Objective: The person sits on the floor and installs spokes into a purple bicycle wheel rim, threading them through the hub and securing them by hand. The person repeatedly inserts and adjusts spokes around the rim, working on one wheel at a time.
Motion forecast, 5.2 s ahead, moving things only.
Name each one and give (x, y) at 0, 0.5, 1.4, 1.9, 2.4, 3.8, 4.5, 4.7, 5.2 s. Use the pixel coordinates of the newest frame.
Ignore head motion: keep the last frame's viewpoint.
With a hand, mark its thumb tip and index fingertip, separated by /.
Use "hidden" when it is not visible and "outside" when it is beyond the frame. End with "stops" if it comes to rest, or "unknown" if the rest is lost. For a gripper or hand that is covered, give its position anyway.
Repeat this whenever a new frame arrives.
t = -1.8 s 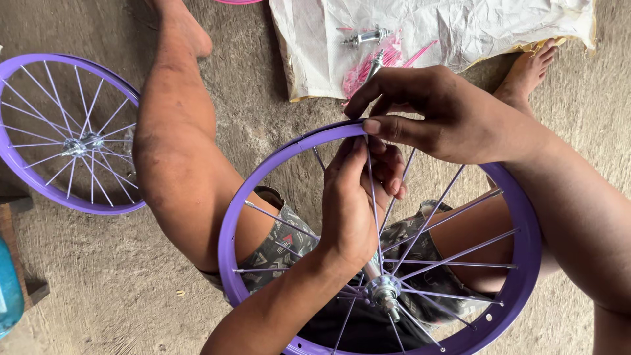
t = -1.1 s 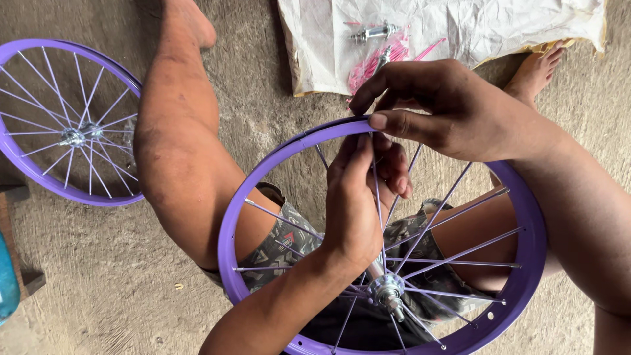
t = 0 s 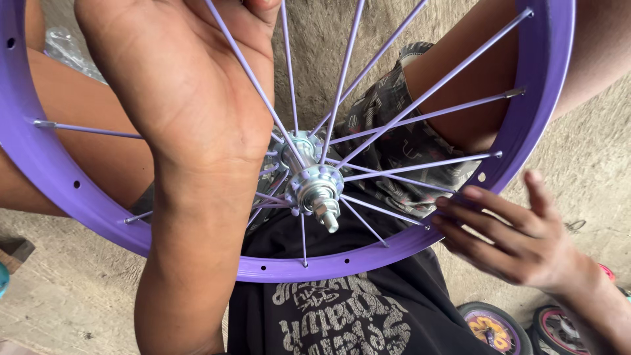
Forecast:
purple spoked bicycle wheel: (308, 158) (309, 160) (315, 162) (307, 156) (325, 157) (326, 145) (335, 149) (339, 149) (336, 129)
right hand: (448, 230)/(442, 221) (451, 228)/(440, 214) (438, 236)/(439, 227) (451, 237)/(431, 216) (446, 219)/(434, 203) (449, 230)/(438, 201) (497, 198)/(490, 143) (426, 193)/(410, 144) (366, 155)/(333, 128)

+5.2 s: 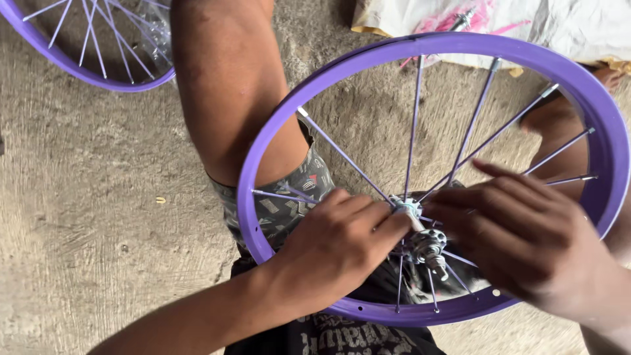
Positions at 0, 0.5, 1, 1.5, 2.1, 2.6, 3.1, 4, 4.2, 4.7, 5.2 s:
purple spoked bicycle wheel: (418, 212) (417, 217) (425, 216) (423, 219) (415, 222) (414, 218) (415, 223) (363, 229) (383, 223) (372, 238) (393, 236)
left hand: (382, 242)/(394, 222) (398, 251)/(384, 241) (407, 252)/(425, 225) (407, 249)/(409, 235) (391, 262)/(391, 241) (361, 243)/(356, 235) (394, 197)/(403, 171) (367, 181)/(377, 172) (397, 167)/(401, 153) outside (407, 181)/(425, 155)
right hand: (439, 241)/(429, 211) (442, 232)/(426, 197) (431, 230)/(421, 192) (427, 230)/(416, 193) (422, 227)/(413, 194) (423, 225)/(417, 193) (519, 94)/(517, 50) (560, 48)/(542, 47) (530, 45)/(535, 35) (460, 50)/(466, 54) (522, 27)/(520, 14)

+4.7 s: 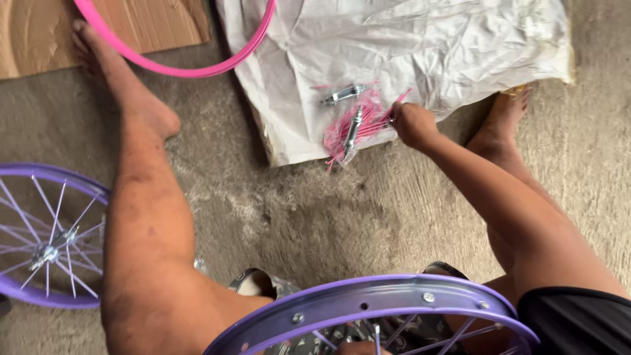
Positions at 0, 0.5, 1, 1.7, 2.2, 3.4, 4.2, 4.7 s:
purple spoked bicycle wheel: (375, 340) outside outside outside outside outside outside outside
left hand: (78, 22)/(69, 33) (362, 309)/(370, 272) (360, 266)/(369, 235) (362, 257)/(372, 223) (361, 254)/(366, 218) (336, 230)/(354, 228) (349, 230)/(370, 235) (351, 227)/(371, 231)
right hand: (381, 113)/(388, 111) (386, 152)/(379, 143) (380, 228)/(360, 224) (379, 218)/(360, 214) (379, 214)/(359, 213) (358, 217)/(337, 217) (359, 212)/(341, 217) (363, 219)/(343, 217)

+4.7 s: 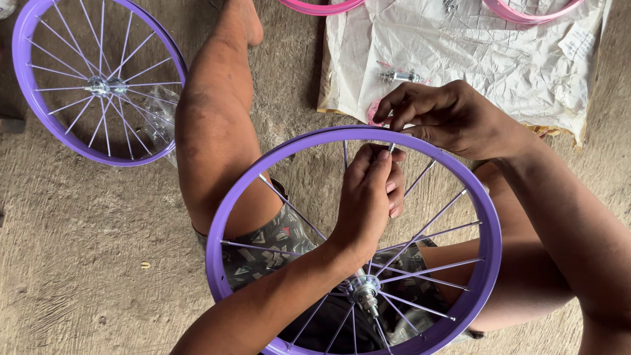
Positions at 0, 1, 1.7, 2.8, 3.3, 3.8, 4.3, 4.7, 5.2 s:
left hand: (387, 153)/(402, 163) (390, 140)/(407, 159) (392, 143)/(407, 156) (384, 142)/(403, 158) (389, 140)/(405, 156) (388, 142)/(404, 157) (384, 142)/(405, 158) (385, 142)/(405, 141) (388, 140)/(407, 152)

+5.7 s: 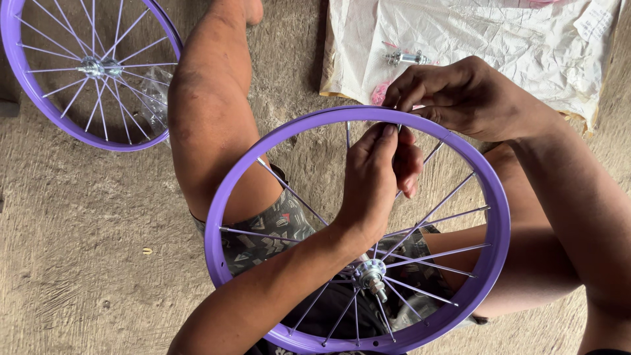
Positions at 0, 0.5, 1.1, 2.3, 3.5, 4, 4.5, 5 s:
purple spoked bicycle wheel: (363, 256) (364, 255) (363, 255) (331, 260) (346, 270) (348, 273) (361, 263) (355, 257)
left hand: (390, 123)/(411, 140) (379, 126)/(409, 138) (391, 126)/(407, 142) (372, 130)/(379, 163) (399, 140)/(408, 188) (391, 141)/(396, 195) (401, 129)/(422, 155) (382, 130)/(404, 149)
right hand: (416, 121)/(399, 118) (414, 121)/(399, 119) (416, 118)/(399, 119) outside outside outside outside/(387, 349) outside/(383, 352)

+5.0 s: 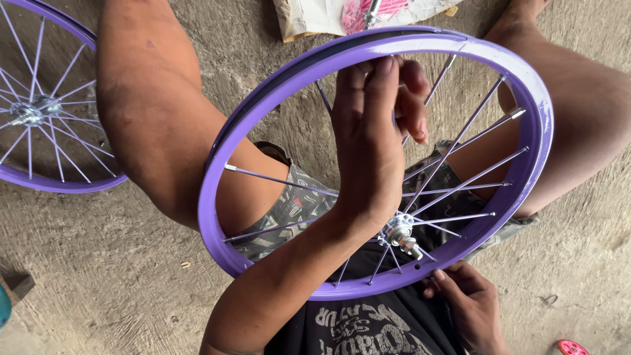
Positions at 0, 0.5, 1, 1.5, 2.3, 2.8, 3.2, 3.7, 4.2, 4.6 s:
purple spoked bicycle wheel: (385, 202) (384, 207) (376, 212) (369, 212) (386, 211) (426, 206) (434, 199) (430, 200) (422, 199) (409, 196)
left hand: (380, 66)/(410, 79) (372, 79)/(402, 80) (351, 83)/(389, 87) (341, 71)/(376, 101) (385, 78)/(417, 82) (441, 85)/(457, 81) (430, 87)/(445, 91) (426, 75)/(450, 95) (413, 248)/(413, 209) (390, 230)/(402, 208)
right hand: (439, 275)/(434, 269) (440, 277)/(434, 271) (438, 281)/(432, 273) (434, 278)/(428, 273) (510, 185)/(495, 178) (526, 27)/(460, 31) (514, 31)/(463, 30) (502, 31)/(461, 24) (481, 79)/(459, 41) (522, 85)/(503, 72)

